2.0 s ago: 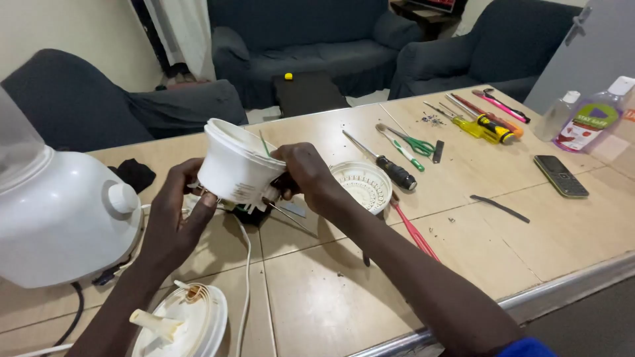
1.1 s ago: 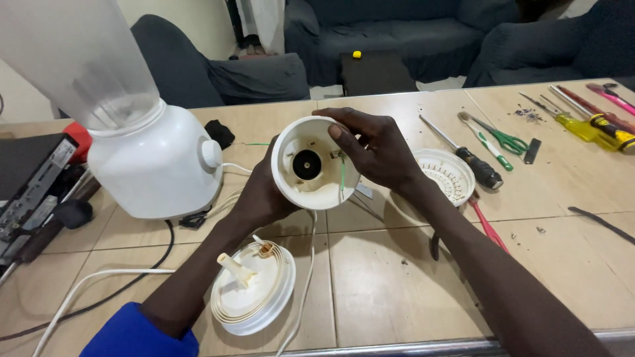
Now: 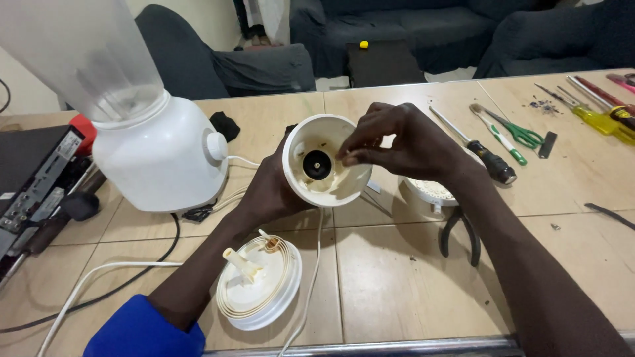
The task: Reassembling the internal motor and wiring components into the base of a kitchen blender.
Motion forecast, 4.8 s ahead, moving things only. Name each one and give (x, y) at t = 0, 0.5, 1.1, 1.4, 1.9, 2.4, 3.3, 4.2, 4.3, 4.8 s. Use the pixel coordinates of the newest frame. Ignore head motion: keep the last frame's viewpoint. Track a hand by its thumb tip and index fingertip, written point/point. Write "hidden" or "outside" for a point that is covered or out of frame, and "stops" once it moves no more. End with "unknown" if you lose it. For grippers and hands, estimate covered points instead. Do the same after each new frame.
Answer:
white cup-shaped plastic housing: (326, 161) (319, 163) (314, 163) (315, 163) (309, 156) (310, 159) (303, 158) (294, 146) (279, 136) (264, 125)
short green wire: (346, 133) (346, 109) (357, 102) (320, 99) (302, 102) (304, 101) hidden (351, 114) (319, 107) (292, 74)
left hand: (334, 198)/(310, 125) (320, 201)/(304, 141) (315, 201)/(300, 148) (320, 202)/(305, 155) (316, 198)/(304, 152) (314, 198)/(299, 153) (300, 166)/(291, 139) (296, 176)/(279, 134) (296, 178)/(278, 134) (283, 165)/(275, 114)
right hand: (342, 160)/(340, 159) (342, 142)/(342, 146) (343, 139)/(344, 156) (327, 161)/(324, 157) (340, 153)/(316, 138) (336, 155)/(325, 154) (349, 123)/(336, 124) (394, 84)/(376, 61) (397, 80)/(378, 55) (336, 143)/(310, 137)

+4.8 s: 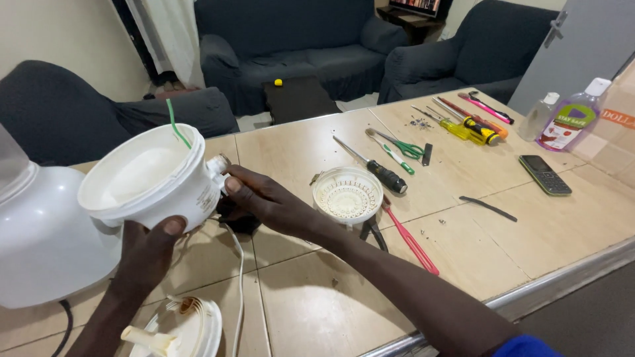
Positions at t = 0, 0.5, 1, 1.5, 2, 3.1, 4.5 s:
white cup-shaped plastic housing: (151, 180) (145, 180) (126, 169) (133, 170) (121, 169) (123, 168) (107, 171)
short green wire: (177, 126) (157, 116) (125, 109) (118, 107) (113, 106) (132, 115) (203, 186)
left hand: (181, 218)/(168, 166) (163, 220)/(166, 160) (151, 184)/(164, 167) (126, 190)/(161, 159) (101, 178)/(149, 161) (160, 207)/(140, 151) (123, 201)/(153, 155)
right hand: (228, 187)/(205, 184) (227, 185)/(220, 204) (214, 185)/(211, 208) (210, 190)/(206, 220) (214, 193)/(209, 218) (246, 176)/(247, 179) (229, 199)/(228, 207)

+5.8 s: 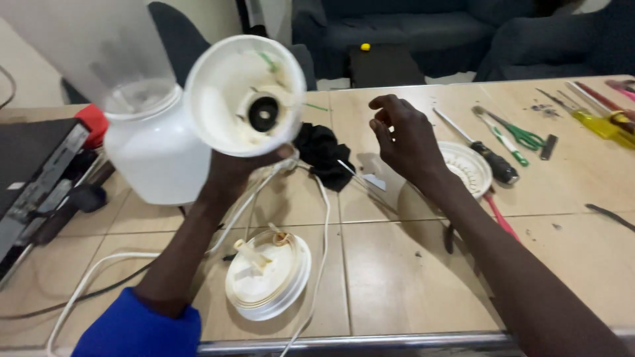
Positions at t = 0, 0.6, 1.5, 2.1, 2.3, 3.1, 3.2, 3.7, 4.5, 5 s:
white cup-shaped plastic housing: (246, 97) (276, 109) (293, 121) (286, 115) (289, 119) (268, 106) (275, 110) (260, 103) (296, 121) (306, 136)
short green wire: (268, 61) (298, 77) (313, 91) (301, 84) (307, 88) (289, 76) (299, 79) (285, 73) (322, 94) (338, 109)
round white perforated cover: (462, 171) (462, 171) (462, 171) (462, 171) (462, 171) (462, 171) (462, 171) (462, 171) (397, 132) (392, 136)
wire-wound heating element strip: (412, 150) (412, 150) (412, 150) (412, 150) (412, 150) (412, 150) (412, 150) (412, 150) (423, 148) (430, 146)
left hand: (285, 166)/(256, 104) (296, 151)/(231, 85) (303, 151)/(252, 94) (308, 155)/(249, 96) (307, 158)/(253, 100) (303, 152)/(270, 113) (308, 159)/(264, 105) (301, 151)/(257, 99) (293, 149)/(263, 106) (316, 172)/(295, 134)
right hand: (374, 122)/(373, 106) (348, 165)/(338, 168) (302, 211)/(291, 210) (285, 251)/(275, 228) (303, 203)/(300, 203) (473, 63)/(465, 69) (504, 68)/(499, 78) (538, 191)/(532, 180) (422, 149)/(417, 144) (417, 154)/(411, 132)

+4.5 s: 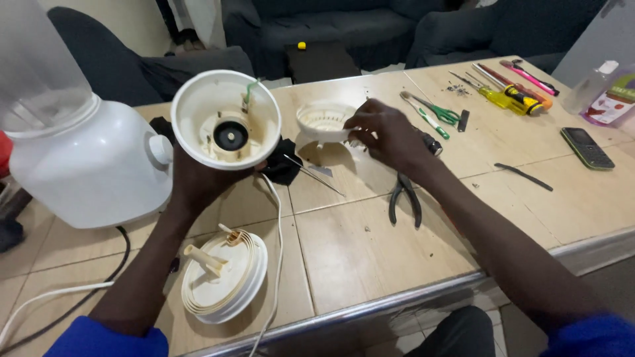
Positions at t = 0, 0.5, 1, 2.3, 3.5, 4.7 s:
white cup-shaped plastic housing: (226, 120) (242, 136) (252, 153) (284, 173) (285, 165) (284, 165)
short green wire: (249, 91) (270, 106) (284, 127) (315, 155) (315, 144) (316, 145)
round white perforated cover: (326, 121) (319, 128) stops
wire-wound heating element strip: (355, 133) (361, 130) (354, 144) (369, 134) (355, 129) (393, 136)
left hand: (228, 149)/(188, 108) (258, 170)/(230, 134) (267, 172)/(232, 113) (284, 199)/(273, 136) (281, 169)/(271, 109) (302, 211)/(302, 167)
right hand: (351, 134)/(346, 130) (347, 139)/(339, 119) (372, 154)/(372, 145) (377, 133)/(371, 115) (349, 123)/(351, 115) (364, 113)/(361, 109)

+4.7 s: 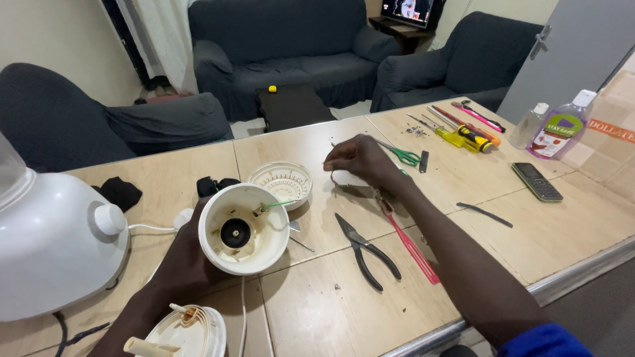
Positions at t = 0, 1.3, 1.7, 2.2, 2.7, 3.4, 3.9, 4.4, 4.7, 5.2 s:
white cup-shaped plastic housing: (244, 229) (248, 227) (236, 235) (237, 243) (235, 243) (236, 242) (234, 244) (227, 250) stops
short green wire: (278, 204) (278, 202) (267, 211) (267, 223) (262, 224) (261, 226) hidden hidden hidden hidden
wire-wound heating element strip: (357, 188) (311, 221) (295, 251) (286, 244) (278, 252) (272, 253) (274, 253) (290, 267) (293, 273) hidden
left hand: (267, 277)/(264, 230) (221, 305)/(213, 254) (231, 275)/(222, 201) (228, 279)/(219, 205) (229, 282)/(221, 207) (229, 282)/(221, 206) (232, 286)/(223, 211) (227, 287)/(219, 217) (228, 288)/(219, 217) (234, 286)/(225, 214)
right hand: (324, 170)/(321, 165) (303, 190)/(294, 177) (282, 213)/(280, 199) (279, 221)/(275, 206) (270, 225)/(271, 214) (265, 219)/(261, 208) (240, 229)/(234, 224) (248, 222)/(237, 216) (249, 219)/(235, 216) (246, 220)/(241, 218)

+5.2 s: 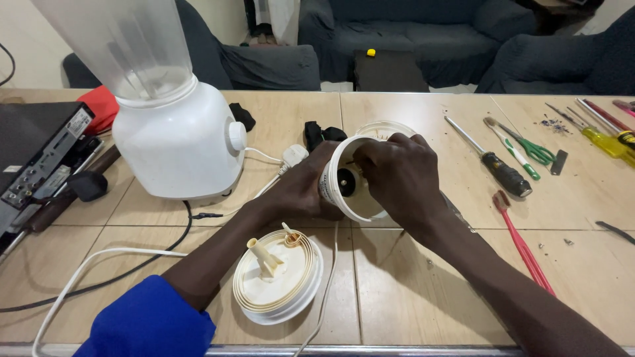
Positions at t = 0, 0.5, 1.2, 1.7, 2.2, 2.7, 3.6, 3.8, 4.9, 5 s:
white cup-shaped plastic housing: (355, 179) (355, 177) (362, 177) (358, 178) (358, 179) (364, 181) (358, 177) (359, 175) (343, 206) (343, 205)
short green wire: hidden hidden (396, 170) hidden hidden hidden hidden hidden (387, 218) (390, 216)
wire-wound heating element strip: hidden hidden (392, 190) (374, 184) (411, 229) (403, 233) (407, 177) (415, 181) (368, 212) (367, 212)
left hand: (353, 215)/(356, 148) (351, 212)/(357, 150) (353, 209)/(354, 147) (353, 212)/(357, 148) (351, 211)/(360, 147) (355, 213)/(364, 152) (355, 209)/(357, 145) (342, 205)/(350, 146) (309, 218)/(346, 176) (309, 217)/(348, 179)
right hand: (366, 161)/(362, 158) (363, 154)/(363, 157) (402, 133)/(392, 127) (366, 162)/(366, 156) (375, 176)/(372, 160) (366, 167)/(366, 160) (396, 137)/(398, 138) (412, 125)/(411, 129) (328, 191)/(319, 187) (325, 192)/(311, 190)

